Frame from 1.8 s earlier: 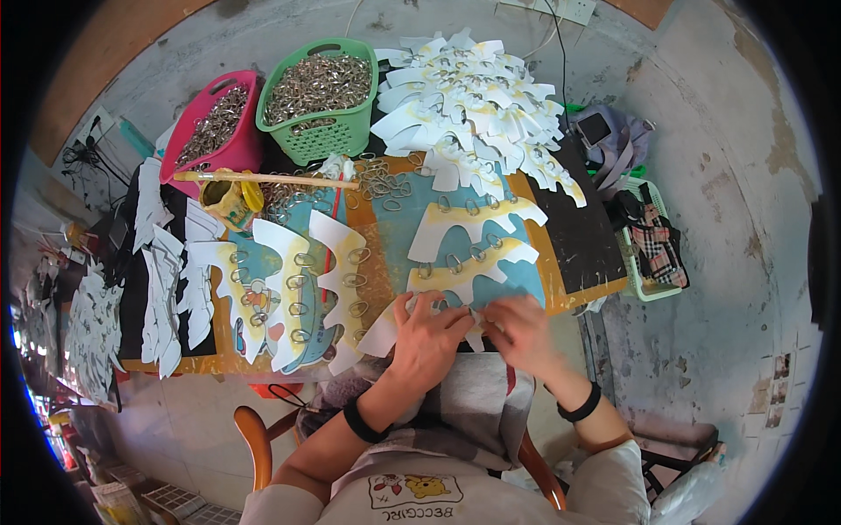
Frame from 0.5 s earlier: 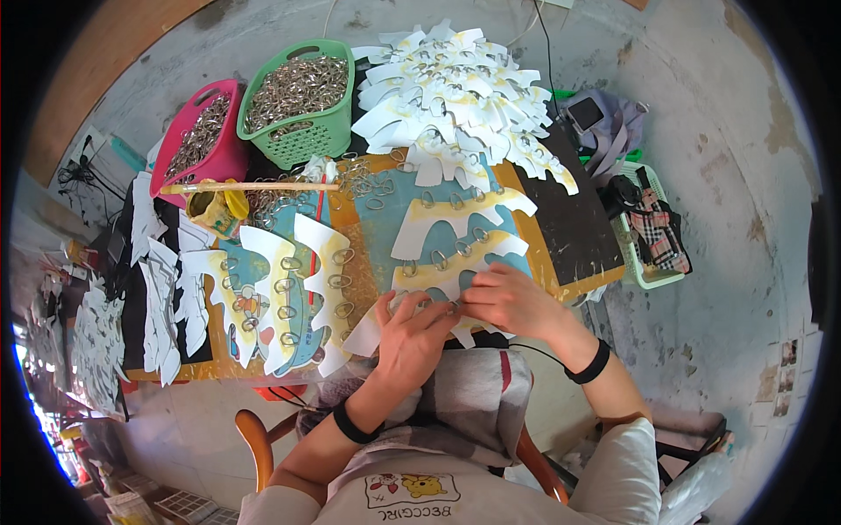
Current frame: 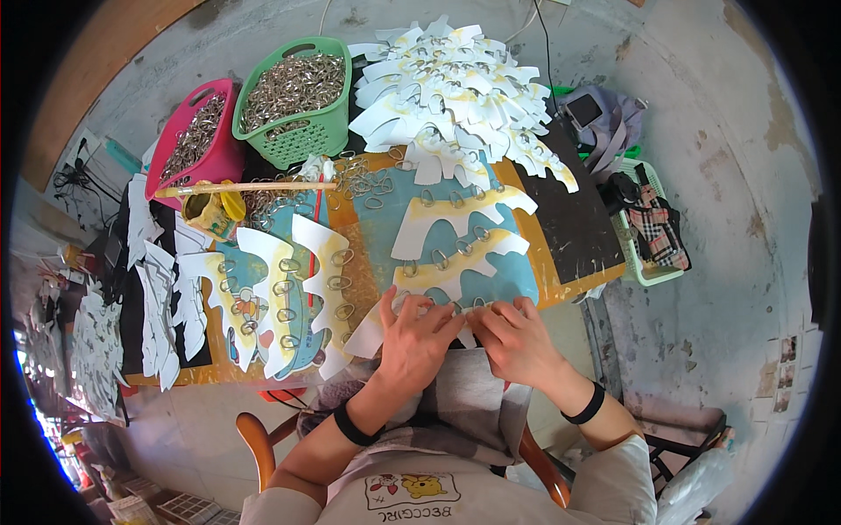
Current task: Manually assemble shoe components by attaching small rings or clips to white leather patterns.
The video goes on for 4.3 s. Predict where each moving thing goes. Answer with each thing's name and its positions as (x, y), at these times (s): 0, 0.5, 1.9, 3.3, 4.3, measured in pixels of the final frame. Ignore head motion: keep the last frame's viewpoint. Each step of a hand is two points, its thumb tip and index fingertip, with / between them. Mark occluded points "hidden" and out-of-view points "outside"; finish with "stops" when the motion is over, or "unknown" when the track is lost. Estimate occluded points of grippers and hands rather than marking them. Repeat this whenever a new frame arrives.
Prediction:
left hand: (449, 330)/(461, 318) (444, 328)/(457, 314) (441, 330)/(446, 312) (454, 346)/(457, 323) (447, 355)/(457, 324)
right hand: (492, 337)/(479, 318) (484, 335)/(471, 319) (477, 335)/(462, 308) (485, 338)/(477, 322) (478, 348)/(473, 318)

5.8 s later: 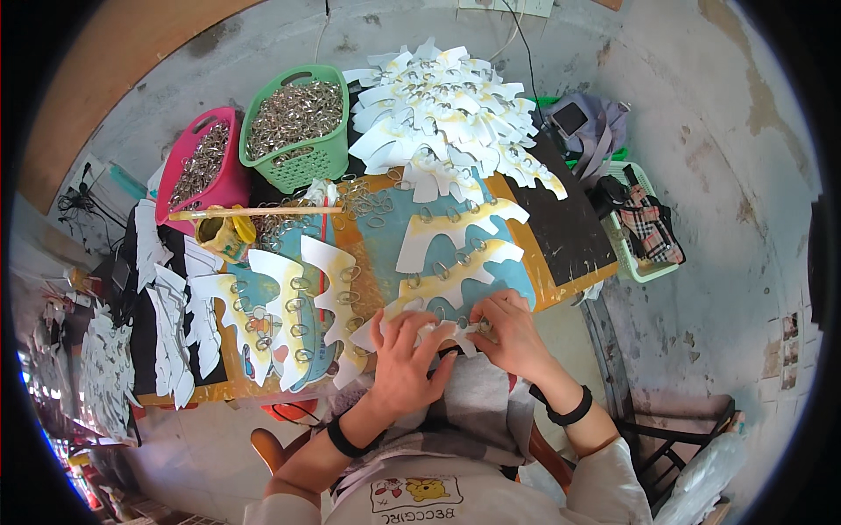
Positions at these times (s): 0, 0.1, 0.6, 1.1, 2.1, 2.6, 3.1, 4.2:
white leather pattern piece with metal rings: (436, 333) (444, 334) (460, 353) (441, 339) (378, 361) (371, 339) (372, 350) (380, 341)
left hand: (450, 355)/(456, 332) (451, 343)/(450, 324) (456, 364)/(450, 361) (460, 400)/(448, 390) (430, 353)/(431, 345) (418, 331)/(418, 334) (422, 341)/(421, 336) (419, 348)/(419, 335)
right hand: (476, 338)/(479, 321) (476, 339)/(478, 323) (481, 360)/(482, 348) (478, 341)/(474, 336) (448, 351)/(445, 340) (459, 331)/(464, 314) (432, 333)/(437, 323) (444, 354)/(440, 341)

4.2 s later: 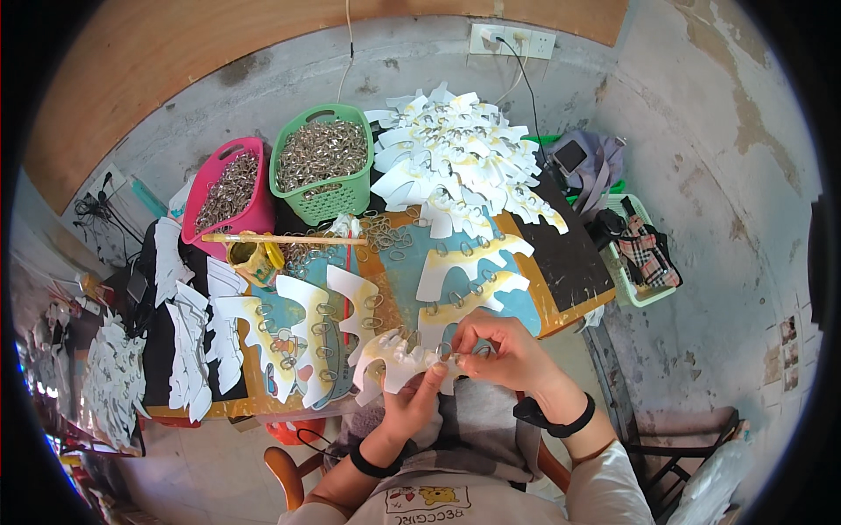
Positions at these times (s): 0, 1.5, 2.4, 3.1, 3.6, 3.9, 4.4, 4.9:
white leather pattern piece with metal rings: (405, 360) (446, 360) (405, 359) (400, 348) (410, 343) (417, 333) (424, 334) (416, 336)
left hand: (440, 366)/(439, 355) (460, 375)/(455, 351) (446, 357)/(441, 347) (435, 345)/(429, 332) (433, 355)/(427, 336) (447, 351)/(441, 365) (447, 349)/(442, 367) (447, 365)/(449, 356)
right hand: (463, 370)/(459, 358) (469, 348)/(473, 360) (467, 353)/(468, 340) (462, 333)/(471, 327) (459, 347)/(462, 338) (461, 349)/(468, 348) (479, 350)/(468, 344) (467, 356)/(466, 348)

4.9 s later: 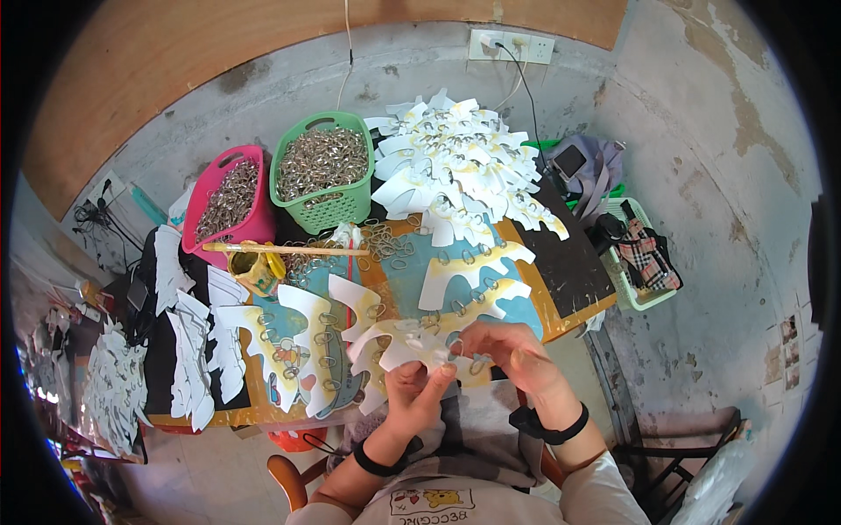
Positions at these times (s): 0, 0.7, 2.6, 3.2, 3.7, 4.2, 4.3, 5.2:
white leather pattern piece with metal rings: (418, 346) (439, 353) (441, 338) (447, 340) (453, 344) (451, 349) (451, 349) (457, 363)
left hand: (450, 374)/(451, 365) (435, 350)/(439, 335) (468, 358)/(454, 335) (468, 358)/(455, 339) (478, 359)/(463, 341) (472, 360)/(455, 342) (472, 362)/(452, 343) (494, 393)/(485, 375)
right hand: (470, 365)/(469, 357) (461, 349)/(459, 355) (483, 352)/(487, 337) (490, 354)/(489, 340) (495, 354)/(497, 342) (493, 357)/(495, 343) (494, 356)/(496, 345) (507, 341)/(504, 337)

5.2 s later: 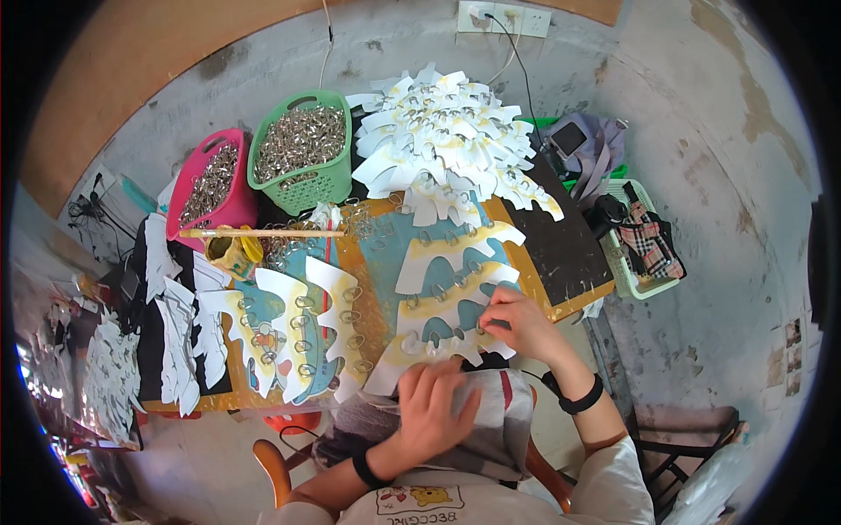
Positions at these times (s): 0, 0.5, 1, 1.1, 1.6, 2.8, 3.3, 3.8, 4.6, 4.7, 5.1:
left hand: (473, 385)/(461, 367) (479, 339)/(483, 321) (480, 341)/(485, 336) (476, 342)/(480, 336) (478, 339)/(493, 309) (476, 349)/(481, 342) (472, 335)/(475, 329) (469, 352)/(479, 336) (471, 350)/(473, 340) (471, 349)/(472, 341) (472, 357)/(476, 340)
right hand: (492, 328)/(489, 324) (500, 342)/(495, 338) (506, 336)/(494, 328) (510, 347)/(496, 337) (507, 344)/(497, 333) (510, 356)/(495, 334) (511, 359)/(489, 339) (507, 359)/(490, 340) (496, 351)/(475, 332) (496, 350)/(476, 329) (512, 352)/(492, 336)

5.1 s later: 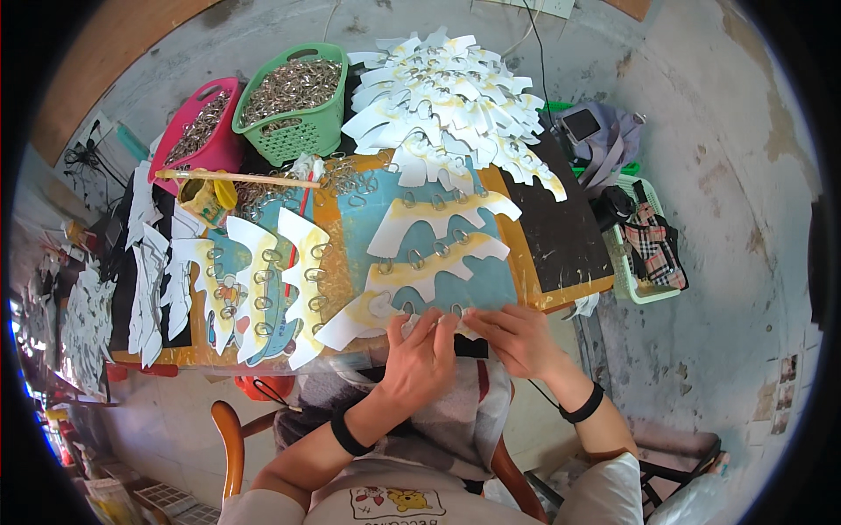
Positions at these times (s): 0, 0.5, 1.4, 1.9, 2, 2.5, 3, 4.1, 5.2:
white leather pattern piece with metal rings: (407, 323) (413, 323) (434, 337) (469, 354) (471, 351) (463, 347) (434, 337) (427, 323) (426, 323)
left hand: (448, 338)/(453, 320) (451, 356)/(460, 329) (460, 357)/(459, 351) (449, 360)/(443, 364) (446, 357)/(442, 360) (445, 341)/(454, 330) (408, 335)/(407, 296) (403, 331)/(414, 313) (419, 334)/(417, 297)
right hand: (493, 338)/(472, 317) (488, 340)/(472, 326) (484, 339)/(486, 343) (465, 354)/(460, 346) (455, 365)/(449, 356) (467, 340)/(460, 324) (508, 308)/(502, 297) (499, 310)/(492, 276) (441, 329)/(435, 321)

